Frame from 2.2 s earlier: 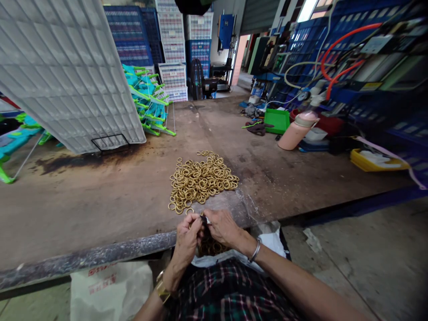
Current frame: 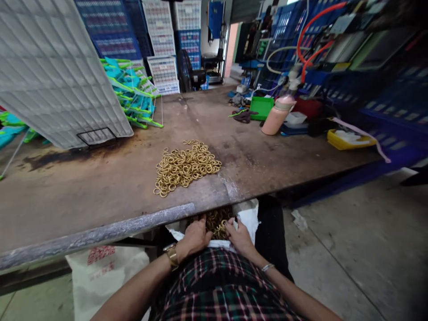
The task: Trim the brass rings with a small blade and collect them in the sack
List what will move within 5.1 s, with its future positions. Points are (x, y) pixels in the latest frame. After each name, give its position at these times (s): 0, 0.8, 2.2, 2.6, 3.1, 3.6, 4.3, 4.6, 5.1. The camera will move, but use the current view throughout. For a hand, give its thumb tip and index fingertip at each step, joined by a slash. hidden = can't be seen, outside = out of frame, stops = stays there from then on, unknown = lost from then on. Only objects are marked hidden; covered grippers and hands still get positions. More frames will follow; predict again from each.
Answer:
small trimming blade: hidden hidden (214, 211) (206, 221) (204, 221) (201, 188) (203, 181) (206, 191) (203, 196)
brass ring: (224, 225) (224, 216) (201, 214) (201, 215) (198, 216) (190, 215) hidden hidden hidden
brass ring: hidden hidden hidden hidden hidden hidden (200, 179) (195, 193) (193, 200)
left hand: (211, 233)/(207, 218) (220, 230)/(219, 222) (200, 216)/(201, 222) (200, 216)/(202, 223) (200, 217)/(199, 228) (190, 212)/(191, 216) (183, 203)/(185, 210) (188, 194)/(188, 194) (192, 198)/(192, 205)
right hand: (225, 222)/(229, 226) (227, 214)/(228, 217) (206, 209)/(204, 214) (210, 225)/(204, 223) (210, 219)/(205, 217) (203, 191)/(199, 183) (201, 181)/(198, 180) (197, 190)/(197, 194) (195, 196)/(196, 201)

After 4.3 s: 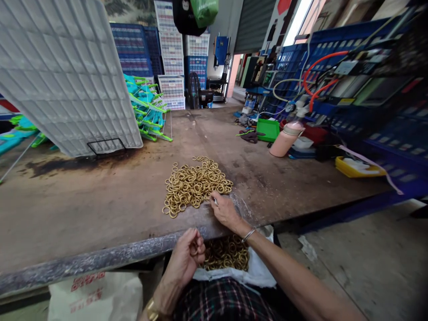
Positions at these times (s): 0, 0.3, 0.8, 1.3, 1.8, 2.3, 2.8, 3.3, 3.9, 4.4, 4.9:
small trimming blade: (215, 201) (220, 214) (216, 219) (217, 218) (209, 229) (208, 230) (210, 200) (211, 198) (216, 210) (213, 212) (209, 220)
brass ring: (211, 199) (208, 215) (206, 224) (206, 225) (206, 227) (205, 227) (198, 247) (194, 241) hidden hidden hidden
left hand: (197, 227)/(198, 235) (202, 216)/(201, 215) (207, 222)/(205, 229) (206, 226)/(206, 233) (205, 225)/(205, 233) (206, 226)/(204, 236) (203, 226)/(204, 233) (198, 222)/(198, 228) (201, 211)/(200, 215) (205, 216)/(205, 225) (202, 217)/(201, 223)
right hand: (212, 201)/(209, 200) (211, 212)/(210, 217) (208, 219)/(210, 225) (210, 220)/(209, 226) (213, 233)/(207, 232) (212, 232)/(207, 228) (211, 203)/(211, 195) (213, 199)/(211, 197) (208, 213)/(208, 216) (205, 214)/(207, 219) (209, 221)/(205, 222)

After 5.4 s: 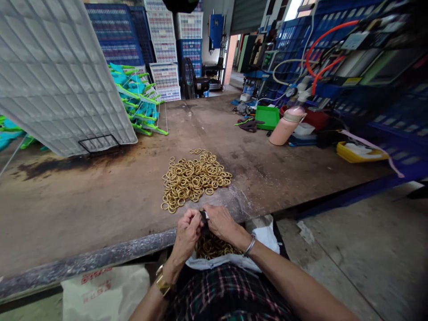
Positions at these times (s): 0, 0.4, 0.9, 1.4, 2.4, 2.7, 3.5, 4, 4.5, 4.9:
small trimming blade: (205, 216) (213, 191) (214, 192) (215, 196) (213, 199) (205, 211) (218, 187) (217, 188) (213, 203) (210, 200)
brass ring: (201, 213) (194, 233) (193, 222) hidden hidden hidden hidden hidden hidden hidden
brass ring: hidden hidden (210, 196) (206, 208) (202, 206) (201, 207) (201, 211) (196, 220) hidden hidden
brass ring: hidden hidden hidden hidden hidden hidden hidden (210, 190) (201, 206) (200, 209)
left hand: (202, 213)/(200, 221) (198, 212)/(199, 220) (195, 209)/(194, 213) (203, 210)/(209, 208) (201, 206)/(202, 211) (200, 206)/(201, 214) (200, 209)/(201, 216) (196, 206)/(197, 213) (197, 204)/(199, 208) (200, 206)/(202, 214)
right hand: (210, 216)/(205, 213) (213, 193)/(215, 190) (215, 194)/(213, 192) (208, 204)/(206, 203) (206, 199)/(205, 207) (210, 214)/(204, 211) (216, 187)/(217, 184) (215, 189)/(213, 187) (203, 205)/(205, 211) (202, 201)/(205, 208)

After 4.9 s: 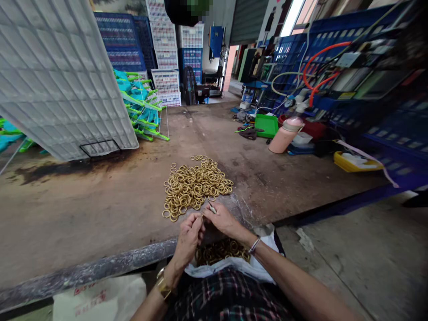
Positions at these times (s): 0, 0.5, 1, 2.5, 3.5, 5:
small trimming blade: (212, 209) (210, 208) (211, 214) (197, 192) (208, 203) (203, 220)
left hand: (202, 215)/(204, 223) (201, 216)/(203, 222) (199, 216)/(200, 223) (191, 216)/(193, 214) (196, 209)/(198, 208) (197, 215)/(197, 221)
right hand: (204, 210)/(208, 217) (202, 209)/(203, 217) (206, 213)/(201, 216) (201, 193)/(198, 188) (198, 206)/(200, 215) (206, 220)/(201, 221)

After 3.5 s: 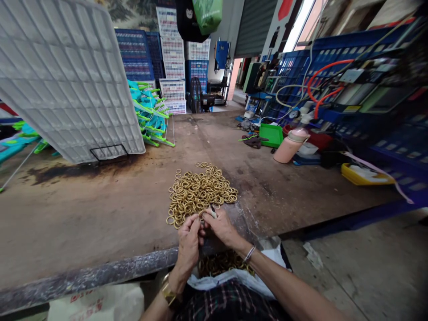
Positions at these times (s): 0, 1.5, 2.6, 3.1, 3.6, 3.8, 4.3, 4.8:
small trimming blade: (213, 211) (207, 228) (208, 207) (212, 202) (232, 207) (238, 214) (237, 233) (236, 238)
brass ring: hidden hidden hidden hidden (224, 208) (225, 215) (228, 246) (222, 241)
left hand: (201, 217)/(202, 215) (203, 223)/(202, 229) (217, 258)/(219, 262) (217, 259)/(213, 262) (225, 258)/(224, 269) (227, 260)/(225, 270) (226, 247)/(229, 241) (220, 241)/(219, 245)
right hand: (203, 214)/(205, 223) (211, 229)/(205, 229) (205, 208)/(203, 202) (209, 201)/(206, 203) (224, 209)/(224, 210) (227, 216)/(227, 216) (230, 246)/(231, 247) (227, 235)/(228, 245)

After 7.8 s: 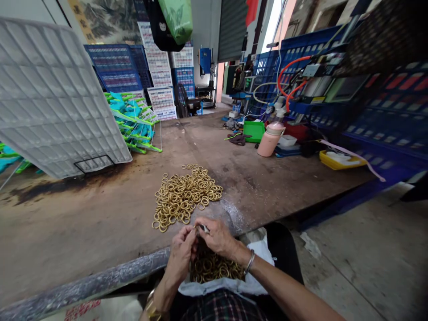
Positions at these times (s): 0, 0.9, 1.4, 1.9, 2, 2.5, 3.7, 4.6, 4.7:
small trimming blade: (203, 228) (206, 230) (207, 235) (199, 241) (199, 239) (200, 208) (210, 225) (208, 223) (203, 228)
brass ring: (195, 227) (196, 238) (195, 235) (195, 238) (194, 238) (188, 260) hidden hidden hidden
left hand: (195, 227)/(196, 233) (196, 237)/(197, 246) (193, 237)/(193, 244) (194, 237)/(194, 247) (196, 239)/(195, 250) (192, 239)/(193, 242) (202, 232)/(205, 238) (195, 229)/(195, 235) (194, 227)/(193, 234)
right hand: (200, 229)/(193, 227) (198, 232)/(199, 237) (202, 235)/(199, 238) (203, 242)/(198, 238) (206, 235)/(202, 233) (203, 210)/(202, 206) (202, 224)/(204, 233) (202, 224)/(200, 228) (203, 230)/(200, 231)

